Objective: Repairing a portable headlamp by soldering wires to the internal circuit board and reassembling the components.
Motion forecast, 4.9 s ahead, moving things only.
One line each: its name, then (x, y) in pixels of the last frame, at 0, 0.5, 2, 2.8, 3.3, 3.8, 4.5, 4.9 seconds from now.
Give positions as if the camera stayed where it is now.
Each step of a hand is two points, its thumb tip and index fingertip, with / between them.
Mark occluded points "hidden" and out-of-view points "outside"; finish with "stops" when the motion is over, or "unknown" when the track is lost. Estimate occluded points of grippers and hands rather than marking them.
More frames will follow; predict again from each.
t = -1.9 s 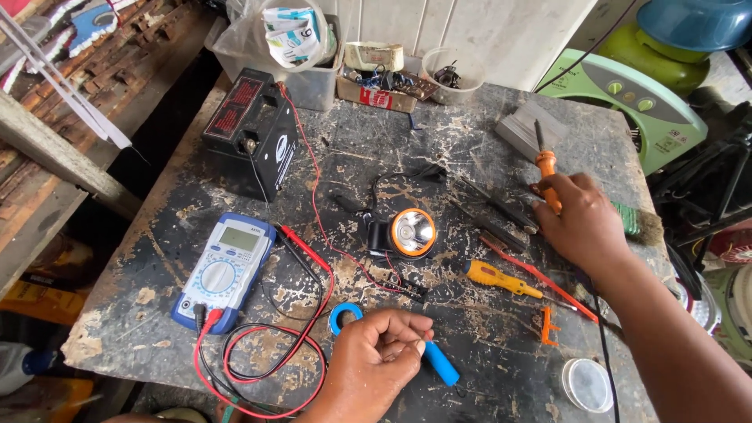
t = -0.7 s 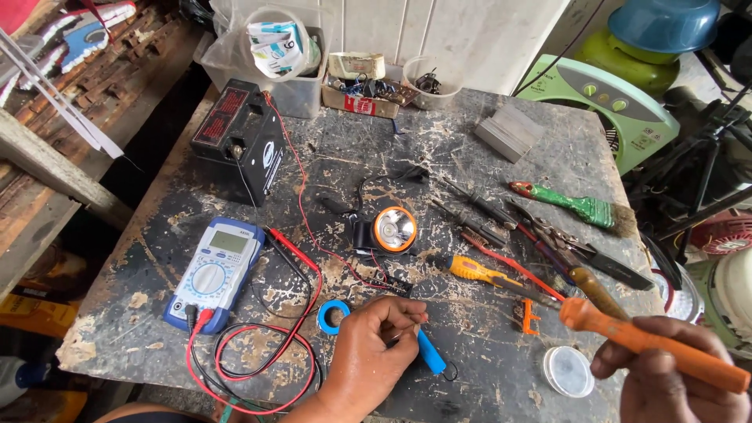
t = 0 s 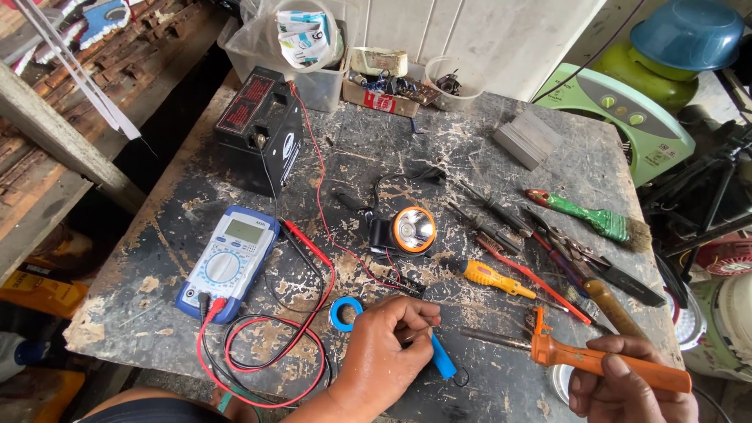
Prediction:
right hand: (609, 355)/(595, 350) (601, 354)/(582, 345) stops

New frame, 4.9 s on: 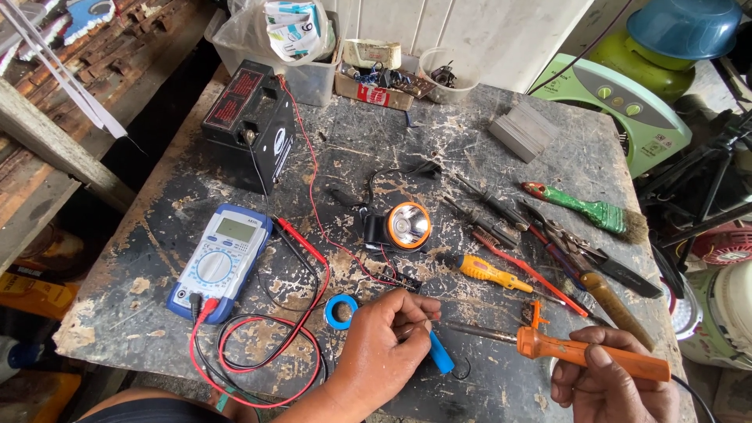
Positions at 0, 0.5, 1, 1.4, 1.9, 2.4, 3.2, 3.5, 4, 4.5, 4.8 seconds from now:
orange soldering iron: (535, 343) (553, 343) (525, 303) (473, 284) (473, 271) (507, 282) (508, 372) (498, 373) stops
short thin wire: (417, 324) (415, 323) (417, 315) (419, 323) (418, 316) (424, 308) (431, 299) (431, 299) hidden hidden hidden
left hand: (427, 327)/(423, 329) (428, 326)/(425, 326) (424, 316)/(423, 317) (420, 326)/(419, 329) (417, 320)/(422, 314) (431, 306)/(427, 310) stops
right hand: (599, 347)/(576, 341) (618, 351)/(600, 344) (528, 369)/(538, 338) (426, 339)/(452, 322) (432, 319)/(453, 303) (475, 333)/(495, 318) (517, 405)/(524, 376) (504, 405)/(514, 376) (501, 405)/(506, 373) stops

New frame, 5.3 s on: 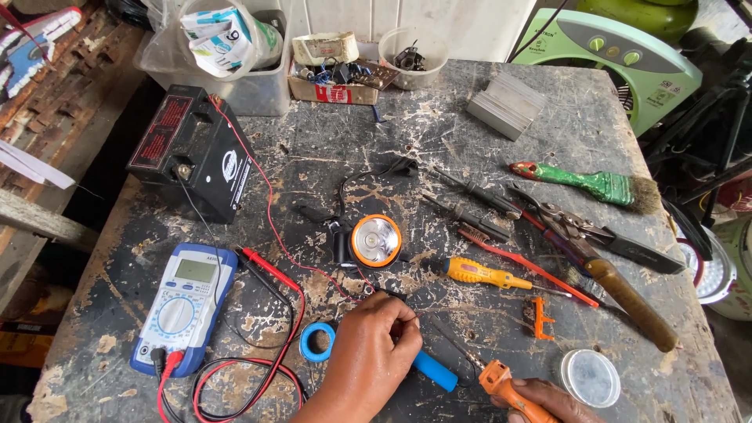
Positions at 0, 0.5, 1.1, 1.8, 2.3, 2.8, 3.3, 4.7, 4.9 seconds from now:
orange soldering iron: (498, 381) (495, 379) (496, 379) (502, 381) (507, 383) (523, 373) (482, 327) (483, 316) (471, 323)
short thin wire: (417, 317) (417, 318) hidden hidden hidden (413, 330) (429, 349) (437, 352) (439, 353)
left hand: (416, 324)/(417, 327) (416, 323)/(418, 328) (415, 327)/(415, 331) (414, 326)/(407, 330) (412, 331)/(411, 332) (418, 332)/(415, 337) (429, 350)/(424, 360) stops

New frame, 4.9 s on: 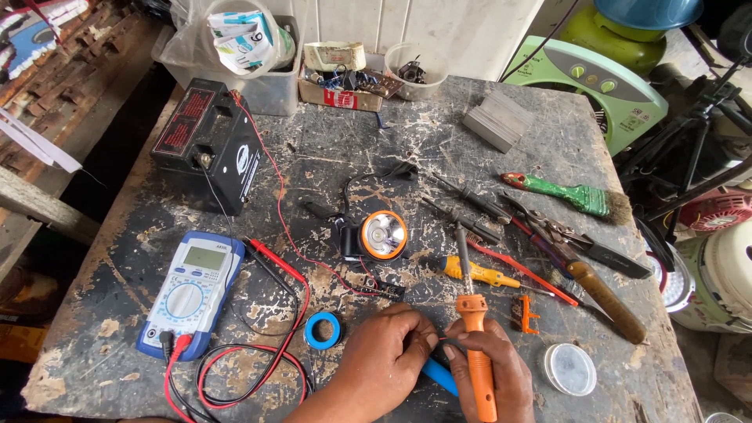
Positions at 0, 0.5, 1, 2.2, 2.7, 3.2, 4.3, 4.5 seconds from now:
orange soldering iron: (472, 311) (471, 309) (497, 323) (505, 376) (509, 373) (506, 373) (493, 311) (473, 312)
short thin wire: (442, 340) (439, 341) (427, 329) (422, 321) (423, 320) (423, 320) (440, 344) (435, 344)
left hand: (434, 332)/(431, 347) (440, 342)/(441, 344) (430, 331)/(429, 337) (423, 327)/(423, 329) (426, 326)/(423, 330) (427, 327)/(426, 328) (439, 343)/(438, 344) (437, 343)/(437, 342)
right hand: (448, 351)/(461, 337) (453, 347)/(461, 332) (494, 368)/(493, 335) (516, 402)/(520, 373) (519, 398)/(523, 374) (518, 396)/(521, 373) (462, 354)/(476, 339) (446, 354)/(454, 337)

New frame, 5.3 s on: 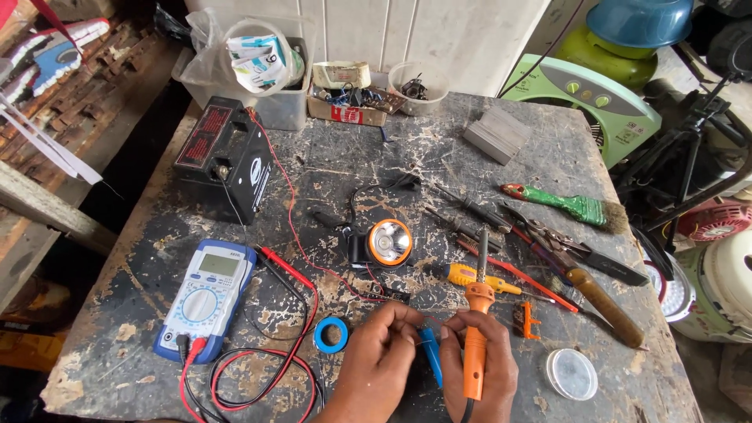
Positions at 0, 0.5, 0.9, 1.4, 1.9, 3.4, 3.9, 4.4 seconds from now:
orange soldering iron: (479, 300) (483, 306) (485, 316) (523, 325) (566, 356) (554, 366) stops
blue cylindrical battery: (432, 355) (437, 362) (445, 370) (448, 374) (449, 373) (453, 378) stops
short thin wire: (423, 342) (433, 332) (445, 343) hidden hidden (457, 352) stops
left hand: (411, 332)/(427, 324) (430, 340)/(425, 346) (443, 349)/(442, 351) (449, 353)/(447, 357) (453, 355)/(452, 353) (450, 362)/(449, 369) stops
right hand: (444, 334)/(460, 314) (450, 338)/(465, 323) (454, 348)/(473, 336) (503, 361)/(515, 341) (584, 371)/(587, 359) (580, 353)/(567, 354) stops

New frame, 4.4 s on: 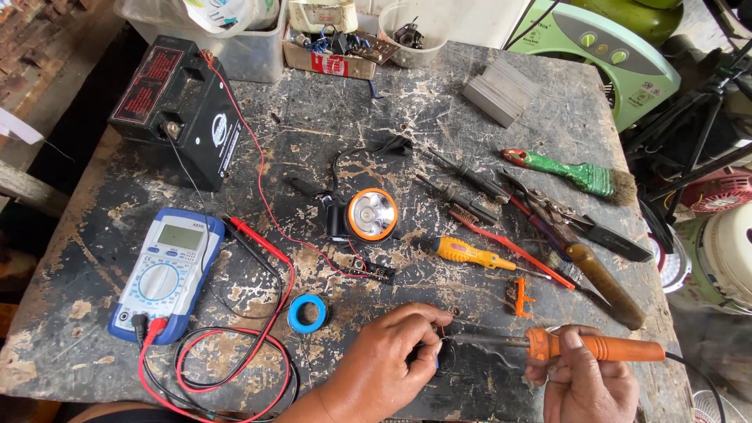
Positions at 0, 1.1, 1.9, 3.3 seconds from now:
blue cylindrical battery: (437, 357) (437, 357) hidden (426, 310)

